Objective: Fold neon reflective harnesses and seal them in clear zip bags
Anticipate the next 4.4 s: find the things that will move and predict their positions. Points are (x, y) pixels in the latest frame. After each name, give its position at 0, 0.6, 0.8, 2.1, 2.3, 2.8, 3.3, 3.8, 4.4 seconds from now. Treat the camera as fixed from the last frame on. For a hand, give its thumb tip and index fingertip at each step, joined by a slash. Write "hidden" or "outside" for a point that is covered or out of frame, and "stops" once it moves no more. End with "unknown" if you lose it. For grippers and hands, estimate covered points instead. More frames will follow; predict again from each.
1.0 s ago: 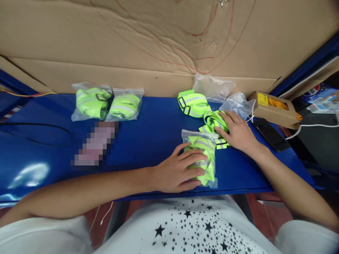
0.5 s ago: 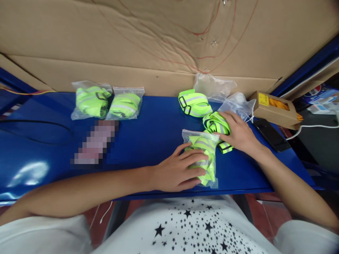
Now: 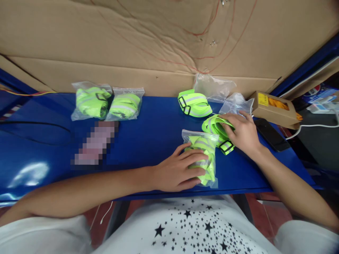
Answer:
clear zip bag with folded neon harness: (202, 159) (199, 166) stops
neon reflective harness with black buckle: (218, 131) (226, 111) (214, 116) (211, 128) (201, 117) (201, 122) (198, 122) (187, 129) (185, 129)
left hand: (199, 181)/(203, 176) (210, 127)/(208, 92) (219, 128)/(219, 103) (195, 126)/(224, 113) (201, 113)/(203, 106) (220, 114)/(215, 119) (216, 121)/(216, 113) (207, 129)/(221, 125) (206, 127)/(210, 121)
right hand: (224, 124)/(219, 119) (233, 98)/(228, 89) (214, 110)/(209, 82) (242, 112)/(217, 134) (248, 105)/(228, 123) (215, 131)/(227, 102) (216, 127)/(229, 102) (217, 128)/(214, 133) (205, 136)/(208, 114)

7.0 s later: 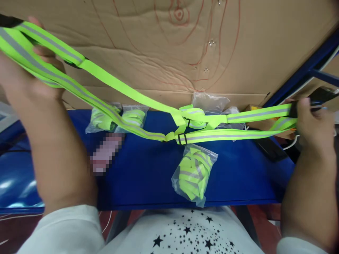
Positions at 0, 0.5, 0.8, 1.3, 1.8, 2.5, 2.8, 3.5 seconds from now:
neon reflective harness with black buckle: (177, 127) (179, 129) (178, 128) (176, 133) (177, 131) (179, 127) (180, 130) (178, 149)
right hand: (310, 96)/(289, 102) (327, 98)/(300, 87) (263, 112)/(265, 94) (217, 130)/(208, 109) (209, 109)/(202, 83) (218, 92)/(210, 64) (211, 97)/(204, 70) (201, 142)/(203, 115)

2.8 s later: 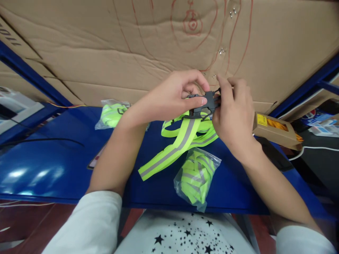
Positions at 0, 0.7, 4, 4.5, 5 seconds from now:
neon reflective harness with black buckle: (186, 133) (182, 151) (185, 149) (188, 147) (233, 127)
left hand: (206, 104)/(208, 95) (209, 138)/(212, 133) unknown
right hand: (218, 102)/(214, 77) (206, 146)/(210, 120) (198, 153)/(197, 135) (205, 147)/(206, 129) (260, 112)/(257, 111)

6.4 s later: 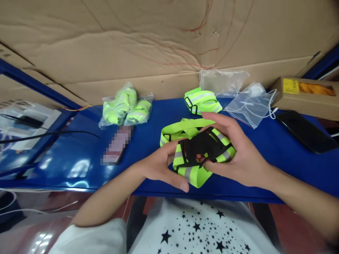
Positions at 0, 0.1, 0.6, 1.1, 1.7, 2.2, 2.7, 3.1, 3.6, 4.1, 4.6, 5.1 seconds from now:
neon reflective harness with black buckle: (197, 150) (195, 151) (190, 154) (192, 149) (189, 149) (187, 160) (88, 127) (194, 166) (193, 166) (204, 159) stops
left hand: (187, 199)/(201, 156) (187, 211)/(198, 178) (176, 198)/(195, 155) (197, 158)/(202, 145) (200, 157)/(200, 141) (202, 160)/(201, 154) (117, 128)/(142, 130) (210, 148)/(211, 148) (211, 154)/(212, 153) (213, 142)/(219, 140) (211, 137)/(218, 142) (216, 143)/(222, 140)
right hand: (204, 161)/(201, 117) (202, 175)/(195, 124) (204, 152)/(200, 166) (205, 151)/(202, 162) (196, 151)/(183, 138) (193, 154)/(187, 133) unknown

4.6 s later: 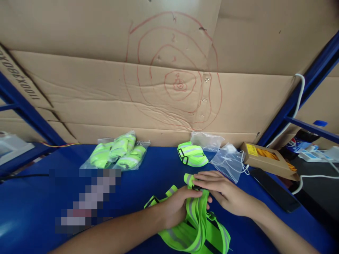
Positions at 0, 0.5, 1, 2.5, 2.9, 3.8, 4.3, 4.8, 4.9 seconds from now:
neon reflective harness with black buckle: (196, 219) (196, 218) (199, 215) (199, 217) (201, 216) (199, 218) (202, 237) (199, 214) (198, 215)
left hand: (202, 192)/(208, 197) (207, 199)/(211, 195) (211, 204)/(214, 196) (210, 206)/(209, 189) (214, 211)/(207, 184) (214, 210)/(214, 201) (221, 229)/(228, 226) (202, 193)/(213, 195) (201, 188)/(212, 195)
right hand: (209, 190)/(191, 182) (203, 190)/(197, 172) (205, 192)/(201, 185) (204, 192)/(198, 176) (206, 190)/(200, 176) (204, 193)/(201, 179) (207, 190)/(199, 185) (207, 187)/(198, 178) (206, 188)/(196, 181)

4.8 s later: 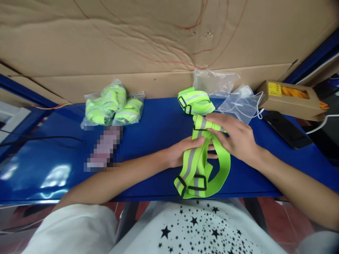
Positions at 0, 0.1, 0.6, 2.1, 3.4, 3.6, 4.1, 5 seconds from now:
neon reflective harness with black buckle: (202, 155) (201, 156) (202, 149) (205, 152) (203, 145) (202, 142) (206, 145) (207, 137)
left hand: (206, 138)/(218, 139) (205, 134)/(217, 139) (211, 150)/(214, 146) (212, 157)/(218, 147) (209, 144)/(211, 138) (203, 136)/(209, 133) (213, 153)/(211, 130) (215, 151)/(221, 143)
right hand: (212, 132)/(202, 123) (211, 133)/(199, 128) (214, 129)/(208, 116) (209, 137)/(201, 124) (211, 135)/(200, 121) (212, 134)/(195, 127) (208, 143)/(200, 121) (207, 143)/(205, 119)

